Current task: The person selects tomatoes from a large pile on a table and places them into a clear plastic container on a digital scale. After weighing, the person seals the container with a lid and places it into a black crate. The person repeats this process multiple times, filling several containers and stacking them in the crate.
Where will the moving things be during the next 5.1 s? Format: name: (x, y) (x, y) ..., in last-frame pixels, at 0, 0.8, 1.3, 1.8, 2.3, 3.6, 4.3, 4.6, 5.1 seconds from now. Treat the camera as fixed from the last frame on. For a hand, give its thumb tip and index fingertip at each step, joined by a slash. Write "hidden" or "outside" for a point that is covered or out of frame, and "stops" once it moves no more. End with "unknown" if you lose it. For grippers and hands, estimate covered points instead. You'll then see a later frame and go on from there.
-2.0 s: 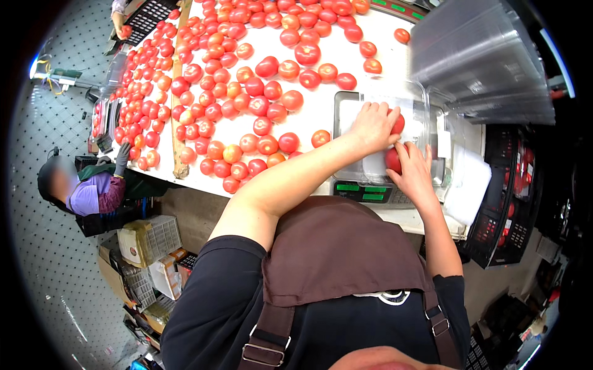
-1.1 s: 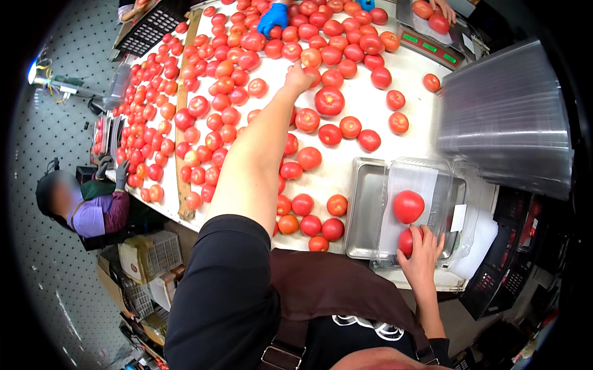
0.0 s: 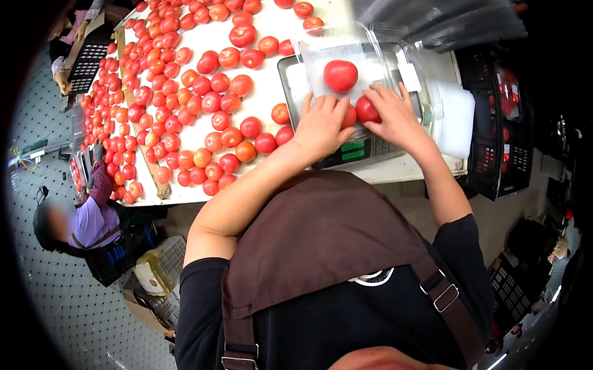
large red tomato: (340, 75) (340, 75) (340, 75) (340, 75) (340, 75) (340, 75) (340, 75) (345, 78) (353, 82)
deep red tomato: (368, 109) (368, 110) (368, 110) (368, 110) (368, 110) (368, 110) (368, 110) (394, 104) (395, 89)
orange-red tomato: (344, 116) (337, 115) (337, 115) (337, 115) (337, 115) (337, 115) (337, 115) (368, 117) (379, 111)
red tomato: hidden hidden hidden (209, 107) (222, 156) (320, 51) (320, 51) (319, 58) (318, 68)
red tomato: hidden (249, 6) (249, 6) (249, 6) (244, 9) (353, 50) (353, 50) (358, 57) (340, 51)
clear plastic clamshell container: (347, 81) (347, 81) (347, 81) (347, 81) (347, 81) (347, 81) (347, 83) (360, 88) (359, 81)
left hand: (349, 126)/(347, 97) (219, 136)/(216, 136) (210, 141)/(208, 137) (190, 101)/(206, 95) (202, 147)/(221, 141) (307, 67)/(298, 48) (312, 101)/(306, 103) (358, 135)/(357, 137) (309, 64)/(290, 63)
right hand: (370, 120)/(368, 91) outside (290, 7)/outside outside (240, 16)/(238, 5) (382, 60)/(379, 43) (470, 95)/(456, 94) (387, 122)/(386, 112) (404, 121)/(413, 114)

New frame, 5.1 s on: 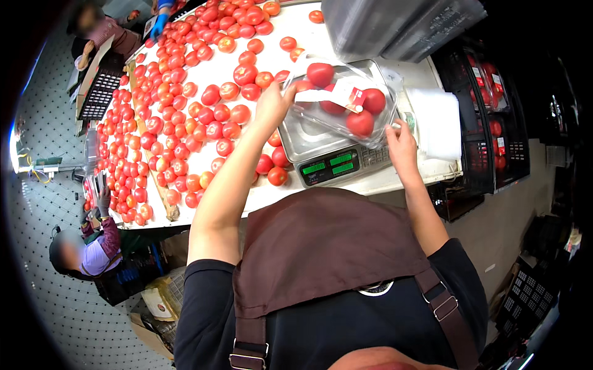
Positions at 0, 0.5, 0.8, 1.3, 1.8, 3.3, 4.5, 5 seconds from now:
large red tomato: (334, 100) (336, 105) (335, 102) (335, 104) (335, 104) (335, 104) (345, 90) (341, 89)
deep red tomato: (372, 101) (371, 109) (370, 108) (369, 107) (369, 107) (369, 107) (380, 81) (381, 89)
orange-red tomato: (360, 123) (307, 118) (307, 117) (307, 116) (307, 116) (307, 116) (322, 108) (321, 112)
red tomato: (303, 92) (307, 93) (306, 92) (306, 90) (306, 90) (306, 90) (312, 97) (311, 101)
red tomato: (321, 74) (364, 87) (363, 85) (363, 83) (363, 83) (363, 83) (359, 73) (362, 79)
left hand: (295, 89)/(280, 90) (295, 133)/(298, 141) (295, 132)/(298, 141) (245, 152)/(249, 152) (299, 148)/(305, 149) (374, 119)/(371, 116) (305, 98)/(323, 108) (303, 102)/(321, 110)
right hand: (386, 129)/(395, 122) (392, 117)/(390, 122) (391, 116)/(389, 122) (409, 149)/(422, 144) (404, 138)/(406, 142) (377, 191)/(375, 200) (366, 107)/(362, 115) (369, 128)/(360, 129)

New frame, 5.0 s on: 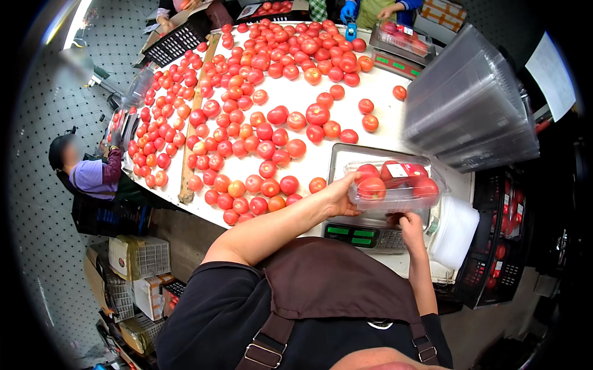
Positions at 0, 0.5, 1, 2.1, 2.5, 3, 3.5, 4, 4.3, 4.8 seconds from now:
large red tomato: (396, 175) (399, 193) (488, 250) hidden hidden hidden hidden hidden hidden hidden
deep red tomato: (425, 189) (412, 216) (466, 277) hidden hidden hidden hidden hidden hidden hidden
orange-red tomato: (372, 189) (365, 208) (481, 238) hidden hidden hidden hidden hidden hidden hidden
red tomato: (367, 174) (368, 180) (500, 219) hidden hidden hidden hidden hidden hidden hidden
red tomato: (415, 173) (417, 193) hidden hidden hidden hidden hidden hidden hidden hidden
clear plastic clamshell container: (396, 185) (390, 199) (486, 239) hidden hidden hidden hidden hidden hidden hidden
white paper slip: hidden hidden hidden hidden hidden hidden (471, 200) (427, 246) (492, 249) hidden
white paper slip: hidden hidden hidden hidden hidden hidden (470, 193) (426, 231) (409, 236) (408, 239)
left hand: (361, 172)/(370, 184) (351, 197)/(349, 185) (431, 231)/(432, 203) (337, 211)/(339, 204) (314, 215)/(316, 209) (320, 216)/(322, 212) (319, 215)/(322, 212) (427, 229)/(422, 229) (414, 225)/(411, 226) (410, 230)/(409, 230)
right hand: (399, 217)/(392, 214) (438, 209)/(423, 200) (480, 288)/(479, 273) (451, 192)/(450, 190) (419, 178)/(427, 171) (417, 178)/(424, 172) (470, 203)/(468, 204) (431, 246)/(429, 243) (494, 258)/(491, 258) (478, 246)/(479, 241)

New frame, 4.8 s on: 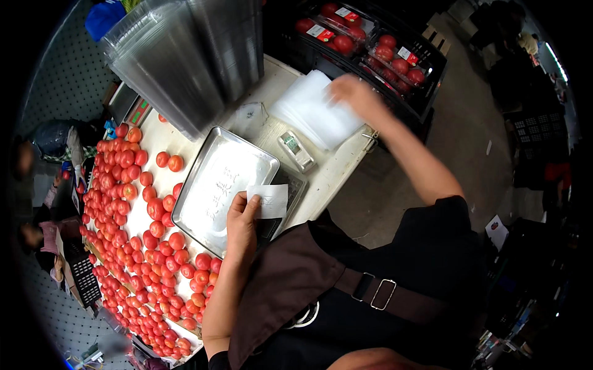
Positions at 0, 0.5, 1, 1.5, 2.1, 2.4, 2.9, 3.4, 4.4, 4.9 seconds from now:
white paper slip: (268, 201) (261, 104) hidden hidden hidden hidden hidden hidden hidden hidden
clear plastic clamshell container: hidden hidden hidden hidden (214, 185) (217, 193) (218, 194) (218, 194) (208, 198) (209, 206)
white foam liner sheet: hidden hidden hidden (310, 121) (310, 121) (310, 121) (310, 121) (292, 100) (203, 203) (209, 207)
left hand: (257, 196)/(258, 196) (227, 212)/(231, 207) (209, 268)/(211, 263) (217, 278)/(219, 274) (218, 275)/(220, 270) (220, 277)/(223, 273) (226, 279)/(228, 275) (225, 279)/(228, 275) (249, 228)/(234, 217) (195, 282)/(192, 282)
right hand: (336, 99)/(332, 94) (257, 106)/(261, 102) (185, 35)/(184, 15) (152, 13)/(162, 6) (230, 225)/(223, 222) (239, 200)/(231, 195) (329, 113)/(330, 111) (297, 100)/(289, 99) (212, 208)/(192, 200) (212, 232)/(204, 231)

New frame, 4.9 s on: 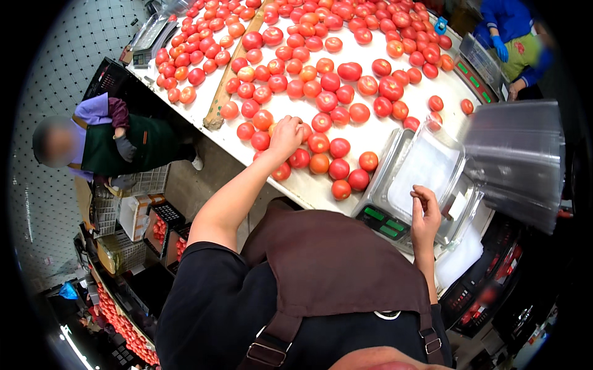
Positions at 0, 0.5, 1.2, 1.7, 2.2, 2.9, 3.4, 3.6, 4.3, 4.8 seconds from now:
orange-red tomato: hidden hidden (355, 27) (352, 46) (350, 43) (423, 66) (438, 162) stops
pinkish-red tomato: hidden hidden hidden hidden hidden hidden hidden hidden (373, 44) (374, 56)
left hand: (302, 130)/(300, 124) (306, 105)/(283, 93) (305, 104)/(280, 93) unknown
right hand: (416, 198)/(417, 189) (398, 109)/(395, 104) (357, 30)/(366, 24) (349, 54)/(354, 39) (348, 34)/(343, 42) (431, 48)/(414, 54) (432, 166)/(443, 149) (443, 146)/(451, 133) (369, 52)/(367, 40) (351, 35)/(360, 22)

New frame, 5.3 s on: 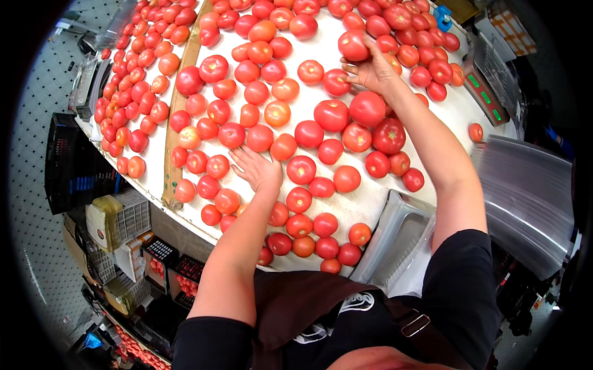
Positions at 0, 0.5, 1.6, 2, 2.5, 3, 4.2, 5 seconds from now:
red tomato: (354, 45) (400, 94) (461, 222) (399, 282) stops
pinkish-red tomato: (367, 108) (367, 108) (367, 108) (367, 108) (397, 162) (364, 63) (341, 121) (374, 158)
red tomato: hidden hidden hidden hidden (353, 22) (353, 22) (334, 36) (403, 240)
right hand: (363, 38)/(346, 49) (386, 62)/(377, 67) (481, 238)/(458, 197) (414, 281)/(420, 267) (390, 189)/(395, 167) (347, 43)/(350, 47) (331, 49)/(345, 33) (394, 185)/(370, 186)

